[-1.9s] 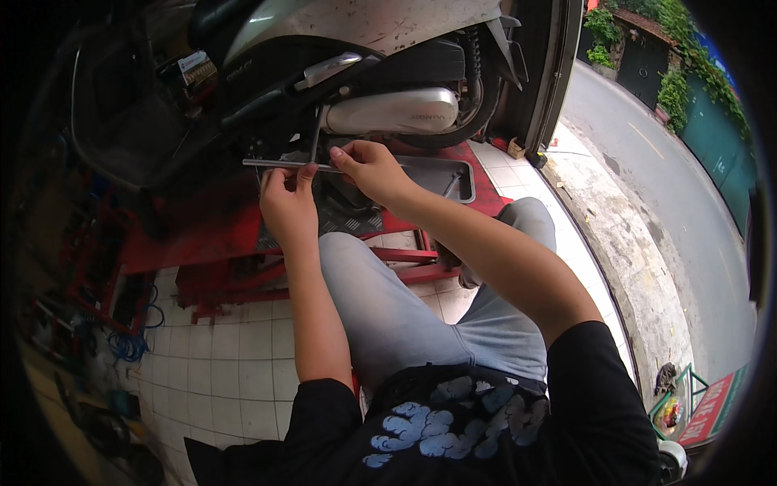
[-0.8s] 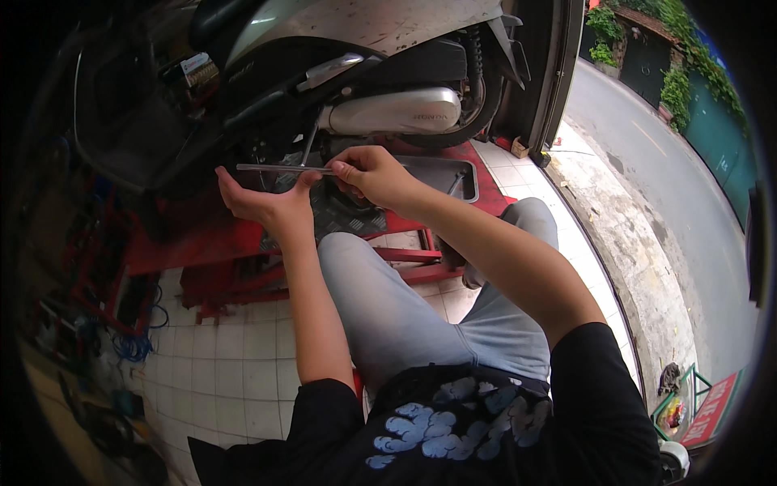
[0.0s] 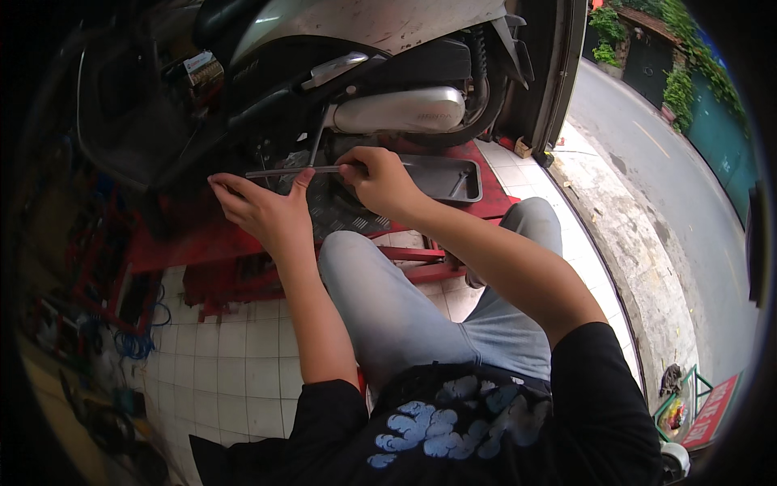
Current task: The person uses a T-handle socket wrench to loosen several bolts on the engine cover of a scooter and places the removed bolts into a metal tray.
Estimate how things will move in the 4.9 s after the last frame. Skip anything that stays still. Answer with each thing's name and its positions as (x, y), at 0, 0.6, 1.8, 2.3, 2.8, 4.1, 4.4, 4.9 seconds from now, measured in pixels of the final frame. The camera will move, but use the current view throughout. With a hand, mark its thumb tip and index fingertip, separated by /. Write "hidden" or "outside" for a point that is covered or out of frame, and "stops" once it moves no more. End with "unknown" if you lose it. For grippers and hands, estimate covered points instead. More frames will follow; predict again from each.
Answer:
metal T-handle socket wrench: (311, 165) (305, 163) (327, 156) (322, 154) (331, 159) (316, 163) (319, 159) (302, 167)
left hand: (300, 161)/(246, 165) (315, 163)/(303, 183) (334, 164)/(311, 157) (327, 159)/(306, 160) (330, 154)/(273, 144) (313, 158)/(297, 163) (321, 156)/(284, 161) (305, 157)/(312, 190)
right hand: (344, 171)/(341, 170) (321, 189)/(324, 202) (349, 143)/(366, 116) (334, 183)/(327, 174) (365, 153)/(360, 141) (351, 175)/(347, 173) (353, 149)/(358, 128) (339, 174)/(339, 182)

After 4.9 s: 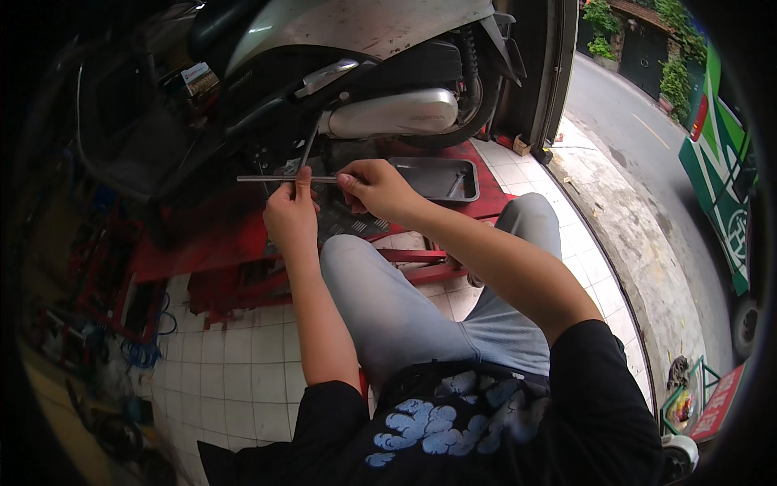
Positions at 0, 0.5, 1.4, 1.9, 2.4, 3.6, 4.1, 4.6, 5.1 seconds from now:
metal T-handle socket wrench: (302, 173) (320, 165) (319, 165) (317, 169) (324, 167) (310, 175) (316, 177) (324, 169) (335, 170)
left hand: (305, 164)/(313, 194) (323, 163)/(298, 171) (333, 168)/(310, 182) (325, 163)/(317, 186) (335, 168)/(314, 193) (316, 167)/(319, 162) (317, 164)/(327, 170) (339, 168)/(247, 160) (345, 170)/(338, 171)
right hand: (338, 178)/(338, 187) (355, 137)/(352, 139) (351, 152)/(349, 149) (326, 199)/(320, 183) (358, 160)/(356, 150) (353, 175)/(359, 145) (356, 167)/(361, 150) (356, 176)/(358, 172) (340, 201)/(341, 200)

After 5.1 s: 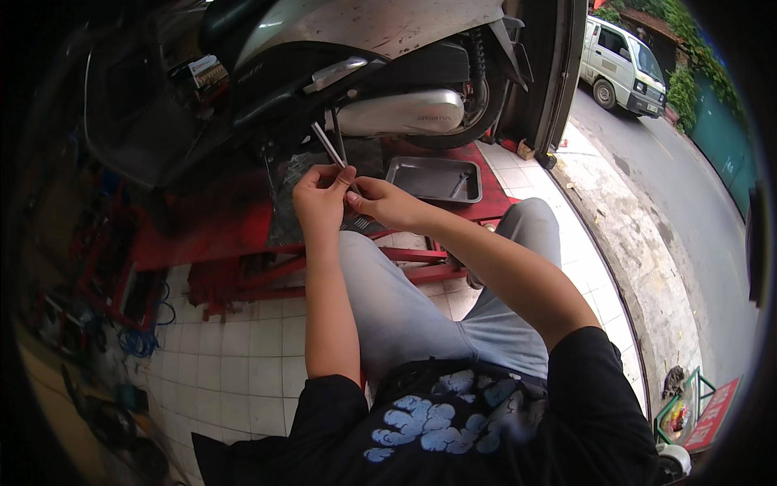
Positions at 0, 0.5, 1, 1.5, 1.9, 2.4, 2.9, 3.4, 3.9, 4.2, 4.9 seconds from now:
metal T-handle socket wrench: (341, 166) (337, 160) (333, 162) (343, 168) (333, 166) (335, 167) (325, 167) (319, 166) (331, 167) (327, 165) (322, 168)
left hand: (351, 166)/(344, 167) (348, 161)/(334, 167) (344, 157)/(270, 158) (348, 169)/(338, 168) (345, 163)/(318, 159) (338, 174)/(314, 172) (330, 172)/(309, 181) (340, 162)/(320, 184) (342, 171)/(328, 167) (327, 160)/(320, 167) (322, 160)/(315, 181)
right hand: (346, 197)/(346, 196) (357, 157)/(377, 123) (363, 172)/(365, 163) (364, 157)/(381, 127) (348, 206)/(353, 203) (383, 144)/(385, 133) (362, 147)/(348, 147) (350, 180)/(356, 189) (360, 161)/(367, 129) (341, 192)/(343, 176) (329, 195)/(331, 192)

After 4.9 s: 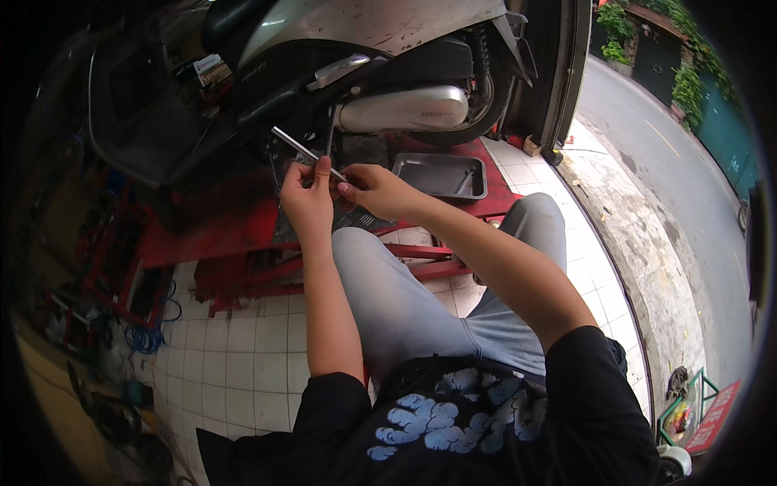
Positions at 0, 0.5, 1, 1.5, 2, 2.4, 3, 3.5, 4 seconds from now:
metal T-handle socket wrench: (327, 164) (333, 161) (308, 162) (329, 162) (336, 155) (335, 160) (465, 175) (449, 196) (444, 201)
left hand: (326, 156)/(319, 178) (339, 162)/(335, 160) (314, 159)/(252, 172) (336, 158)/(330, 167) (337, 158)/(334, 171) (332, 156)/(334, 178) (343, 111)/(331, 112) (335, 104)/(329, 110) (332, 102)/(324, 115)
right hand: (334, 191)/(336, 188) (352, 142)/(373, 104) (340, 156)/(343, 167) (338, 189)/(344, 170) (348, 137)/(368, 98) (340, 171)/(341, 173) (477, 176)/(469, 199) (464, 191)/(464, 213) (457, 197)/(454, 217)

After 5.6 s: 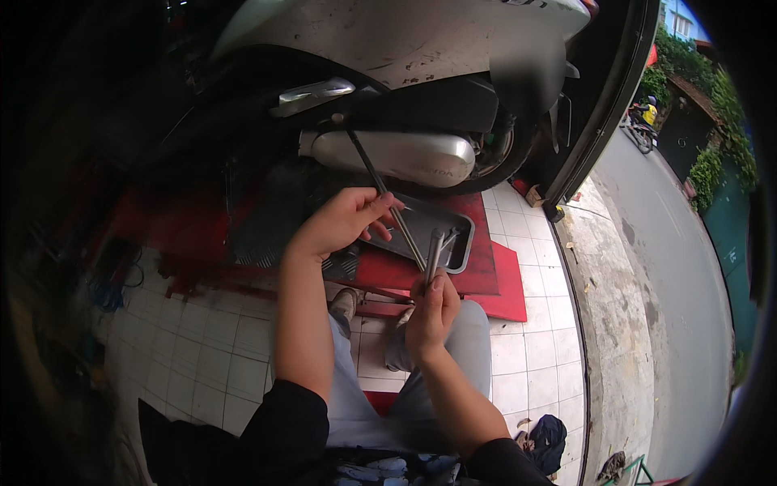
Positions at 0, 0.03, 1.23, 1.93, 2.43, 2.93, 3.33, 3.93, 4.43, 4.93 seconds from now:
metal T-handle socket wrench: (420, 264) (416, 263) (394, 246) (382, 246) (349, 234) (363, 236) (342, 236) (324, 238) (328, 243) (313, 236)
left hand: (391, 193)/(400, 214) (388, 187)/(401, 205) (373, 190)/(395, 185) (365, 188)/(386, 183) (340, 182)/(369, 177) (344, 182)/(382, 177) (324, 190)/(364, 194) (232, 216)/(257, 225) (245, 215)/(260, 247) (242, 220)/(259, 248)
right hand: (436, 280)/(418, 296) (432, 277)/(415, 293) (393, 255)/(374, 270) (381, 251)/(361, 265) (345, 246)/(332, 260) (365, 239)/(362, 263) (353, 255)/(363, 250) (338, 258)/(354, 252) (347, 271)/(354, 260) (342, 268)/(340, 258)

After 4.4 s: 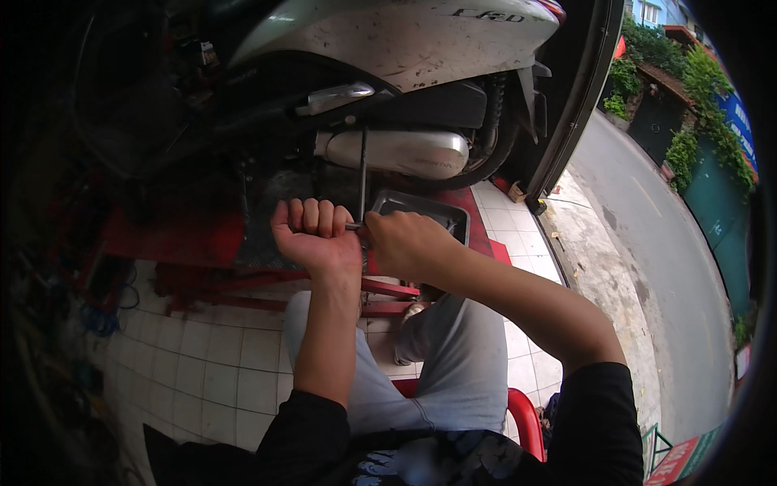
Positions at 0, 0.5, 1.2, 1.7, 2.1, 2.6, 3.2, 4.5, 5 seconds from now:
metal T-handle socket wrench: (361, 220) (346, 215) (332, 200) (396, 197) (390, 199) (378, 170) (361, 230) (369, 229) (362, 233)
left hand: (283, 198)/(299, 227) (275, 206)/(293, 231) (278, 198)/(290, 219) (360, 209)/(376, 208) (391, 217)/(401, 229) (437, 222)/(439, 238) (425, 203)/(417, 236) (255, 182)/(279, 185) (310, 171)/(270, 137)
right hand: (377, 244)/(382, 236) (375, 241)/(370, 234) (356, 209)/(375, 203) (359, 163)/(378, 143) (352, 170)/(369, 159) (291, 184)/(275, 162) (291, 236)/(288, 223) (440, 257)/(416, 255) (472, 192)/(461, 189)

